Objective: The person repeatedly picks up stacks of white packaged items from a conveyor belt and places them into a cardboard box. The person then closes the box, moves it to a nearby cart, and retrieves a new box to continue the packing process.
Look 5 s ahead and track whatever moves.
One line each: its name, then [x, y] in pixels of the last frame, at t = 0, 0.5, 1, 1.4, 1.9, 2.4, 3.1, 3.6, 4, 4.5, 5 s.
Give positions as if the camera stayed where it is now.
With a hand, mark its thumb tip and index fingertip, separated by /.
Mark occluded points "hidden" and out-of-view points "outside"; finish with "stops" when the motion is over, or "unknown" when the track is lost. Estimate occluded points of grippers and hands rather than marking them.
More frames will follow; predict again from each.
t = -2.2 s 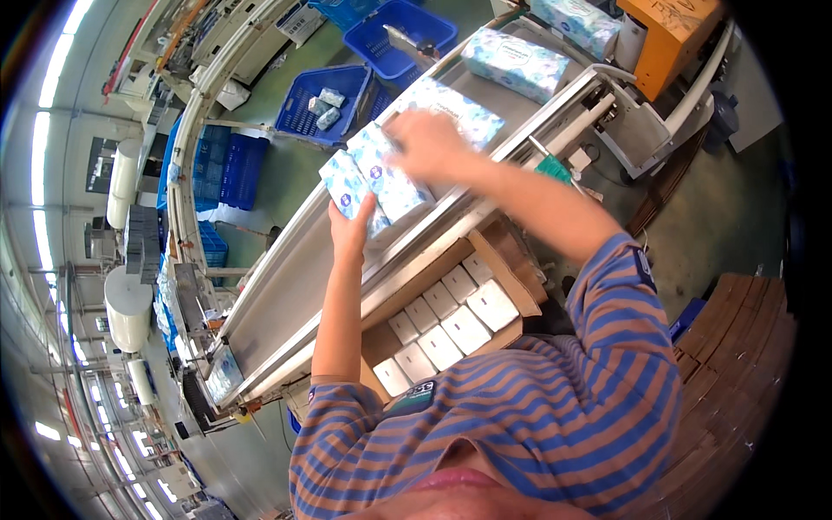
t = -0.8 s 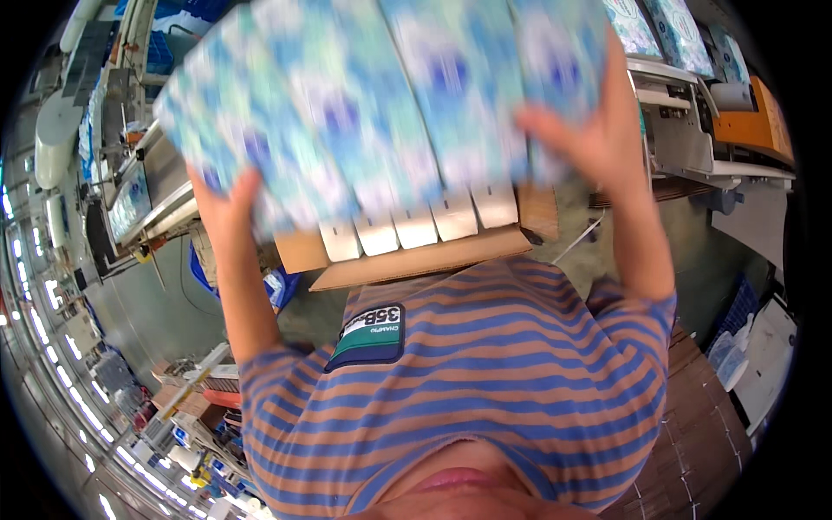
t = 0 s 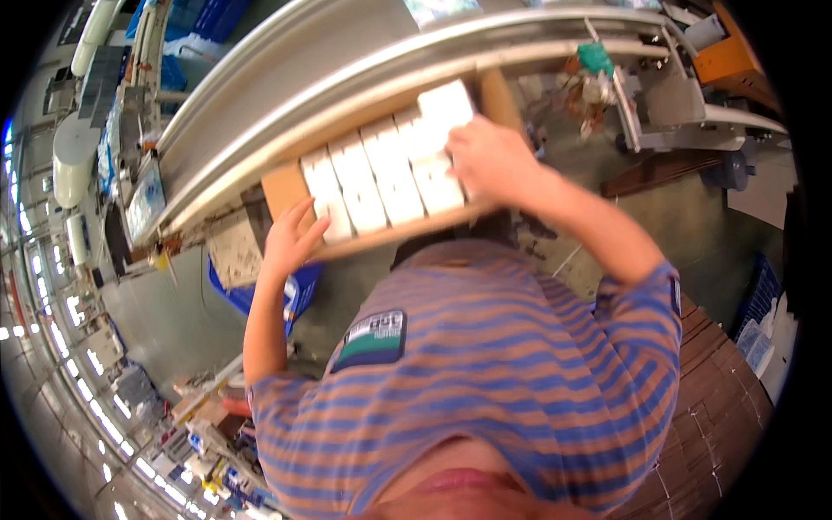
brown MANHUA cardboard box: [393, 175] [365, 183] [358, 193] [375, 176] [432, 155] [440, 203] [321, 459] [316, 465] [297, 450] [297, 438] hidden
left hand: [325, 222]/[312, 201] [356, 196]/[332, 163] [378, 168]/[348, 127] [367, 156]/[345, 105] [353, 180]/[365, 160] [369, 230]/[392, 235] [393, 434]/[386, 420] [356, 459]/[370, 457] [327, 452]/[336, 456] [303, 420]/[300, 426] [357, 303]/[351, 292]
right hand: [452, 169]/[463, 157] [465, 207]/[483, 142] [453, 202]/[450, 167] [458, 154]/[471, 98] [526, 110]/[545, 101] [540, 92]/[540, 98] [287, 446]/[279, 433] [320, 461]/[313, 457] [310, 420]/[299, 415] [389, 335]/[402, 323] [490, 300]/[499, 297]

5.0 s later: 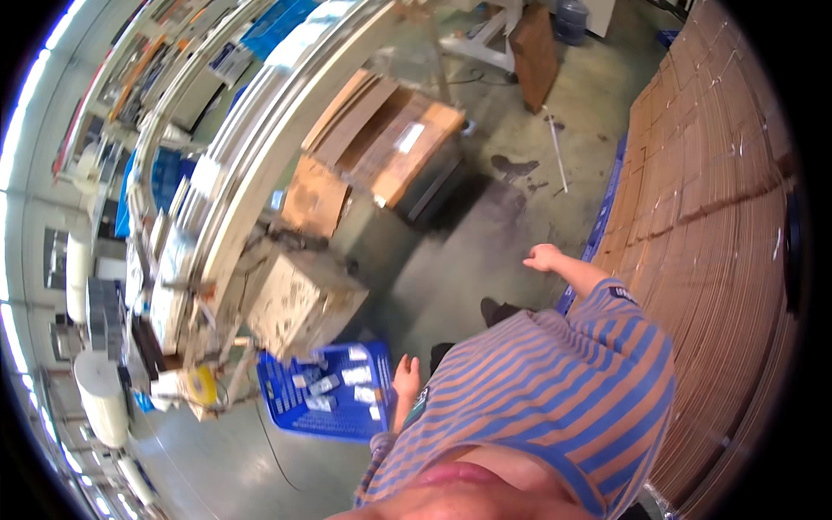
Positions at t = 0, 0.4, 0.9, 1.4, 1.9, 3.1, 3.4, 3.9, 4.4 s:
stack of flattened cardboard boxes: [533, 55] [533, 55] [533, 55] [540, 49] [537, 106] [438, 314] [407, 327] [414, 304] [411, 308]
thin white packing strap: [556, 153] [556, 153] [556, 153] [556, 153] [556, 153] [556, 153] [556, 153] [556, 153] [459, 282]
left hand: [410, 365]/[401, 362] [388, 275]/[388, 282] [436, 146]/[426, 151] [477, 135]/[462, 143] [475, 191]/[456, 195] [431, 334]/[418, 330] [403, 352]/[387, 347] [419, 358]/[407, 349] [395, 380]/[392, 382]
right hand: [524, 267]/[532, 262] [511, 136]/[517, 141] [503, 37]/[532, 36] [555, 62]/[569, 60] [572, 90]/[562, 78] [474, 263]/[442, 277] [411, 282]/[392, 294] [414, 263]/[392, 260] [491, 242]/[486, 233]

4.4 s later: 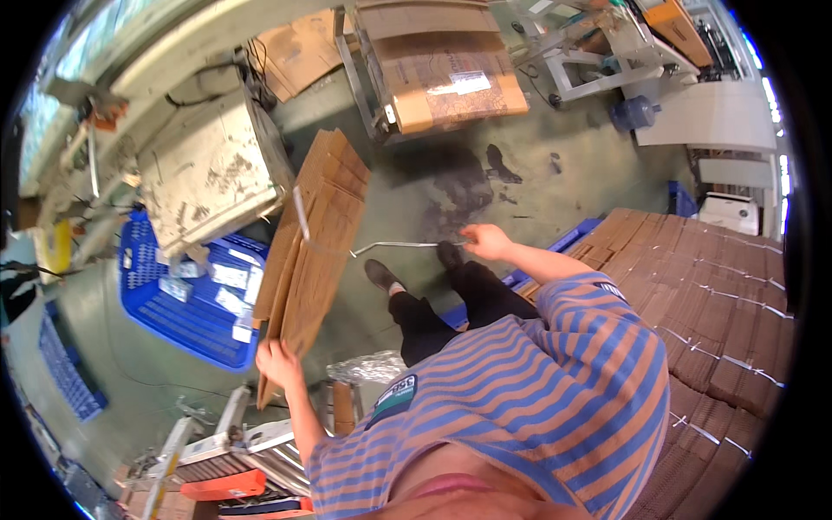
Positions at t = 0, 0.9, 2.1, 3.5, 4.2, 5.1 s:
brown MANHUA cardboard box: [318, 266] outside [532, 25] [573, 79] [579, 27] [593, 27]
thin white packing strap: [377, 244] [446, 83] [548, 75] hidden hidden hidden
right hand: [465, 247]/[462, 232] [446, 33]/[439, 12] [581, 6]/outside [619, 60]/[609, 36] [578, 39]/[557, 47] outside

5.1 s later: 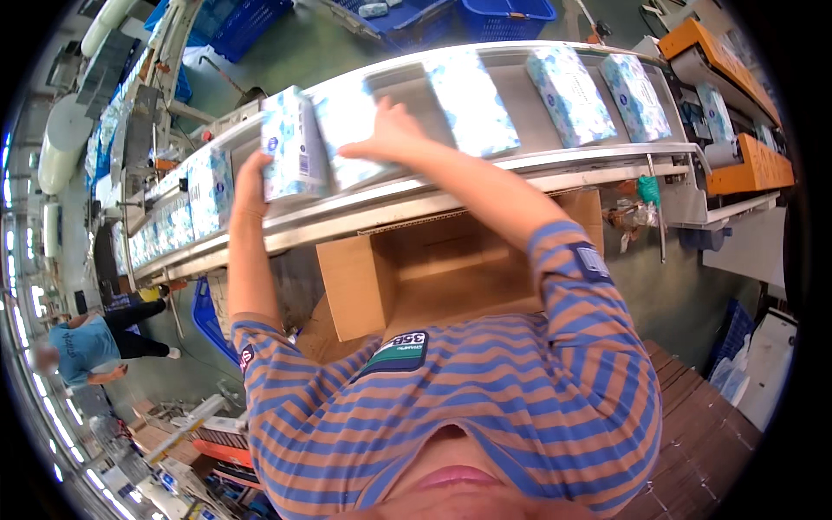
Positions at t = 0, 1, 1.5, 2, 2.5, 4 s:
second row of floral tissue packs: [322, 136] [438, 99] [468, 166] [453, 273] [457, 260] [457, 260]
third row of floral tissue packs: hidden hidden hidden [490, 95] [364, 120] [427, 104]
left hand: [275, 156]/[285, 141] [378, 123]/[339, 106] [331, 208]/[275, 160] [443, 265]/[440, 266] [401, 115]/[370, 70] [437, 120]/[376, 82]
right hand: [347, 153]/[390, 102] [504, 105]/[528, 91] [548, 181]/[596, 82] [459, 261]/[461, 250] [509, 208]/[508, 173] [440, 113]/[485, 93]

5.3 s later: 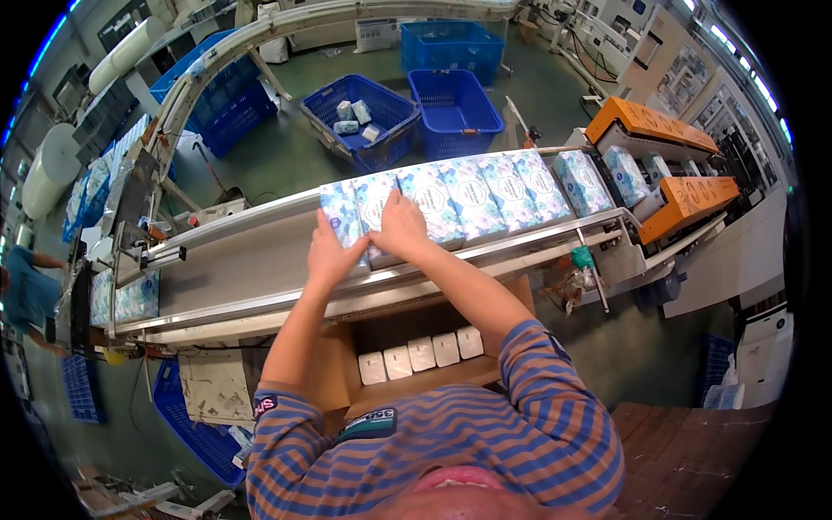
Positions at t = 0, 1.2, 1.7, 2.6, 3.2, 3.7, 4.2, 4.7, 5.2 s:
third row of floral tissue packs: [370, 218] [338, 222] [369, 211] [354, 288] [404, 339] [409, 349] [502, 295] stops
single floral tissue pack: hidden hidden hidden hidden [437, 210] [437, 210] [437, 210] [540, 173] [676, 179]
fourth row of floral tissue packs: hidden hidden hidden hidden [361, 228] [361, 228] [361, 228] [397, 220] [419, 216]
left hand: [366, 241]/[315, 210] [322, 242]/[287, 218] [322, 238]/[289, 210] [272, 361]/[214, 315] [377, 361]/[355, 327] [419, 339]/[414, 309] [488, 299]/[473, 276] [399, 217]/[372, 193] [417, 217]/[396, 196]
right hand: [372, 233]/[398, 194] [409, 208]/[436, 197] [429, 218]/[463, 206] [460, 318]/[527, 204] [455, 358]/[462, 314] [433, 342]/[440, 327] [488, 280]/[483, 266] [536, 208]/[567, 165] [606, 164]/[650, 141]

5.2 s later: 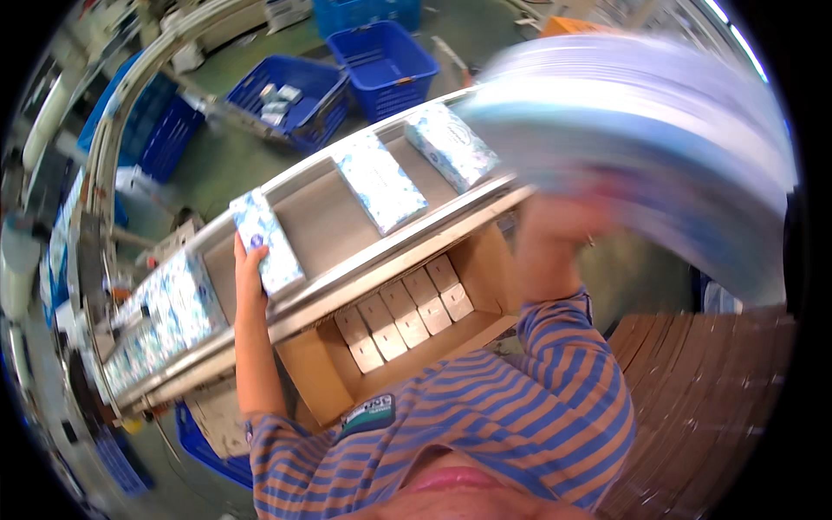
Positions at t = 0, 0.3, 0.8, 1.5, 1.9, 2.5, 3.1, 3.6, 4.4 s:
single floral tissue pack: [630, 143] [293, 49] hidden hidden hidden hidden hidden hidden hidden
fourth row of floral tissue packs: [266, 243] [279, 234] [354, 187] [374, 172] [360, 164] [431, 321] stops
fifth row of floral tissue packs: hidden hidden hidden hidden hidden [382, 171] [356, 169] [424, 139] [444, 137]
left hand: [263, 247]/[247, 222] [276, 239]/[257, 216] [327, 203]/[290, 190] [329, 196]/[293, 190] [300, 212]/[257, 198] [421, 278]/[405, 279] [331, 188]/[321, 186] [400, 163]/[359, 144] [420, 151]/[381, 137]
right hand: [442, 133]/[548, 55] [354, 157]/[377, 104] [390, 162]/[416, 132] [436, 164]/[454, 135] [430, 160]/[446, 96] [450, 284]/[446, 277] [377, 192]/[397, 150] [458, 139]/[476, 111] [546, 107]/[565, 102]

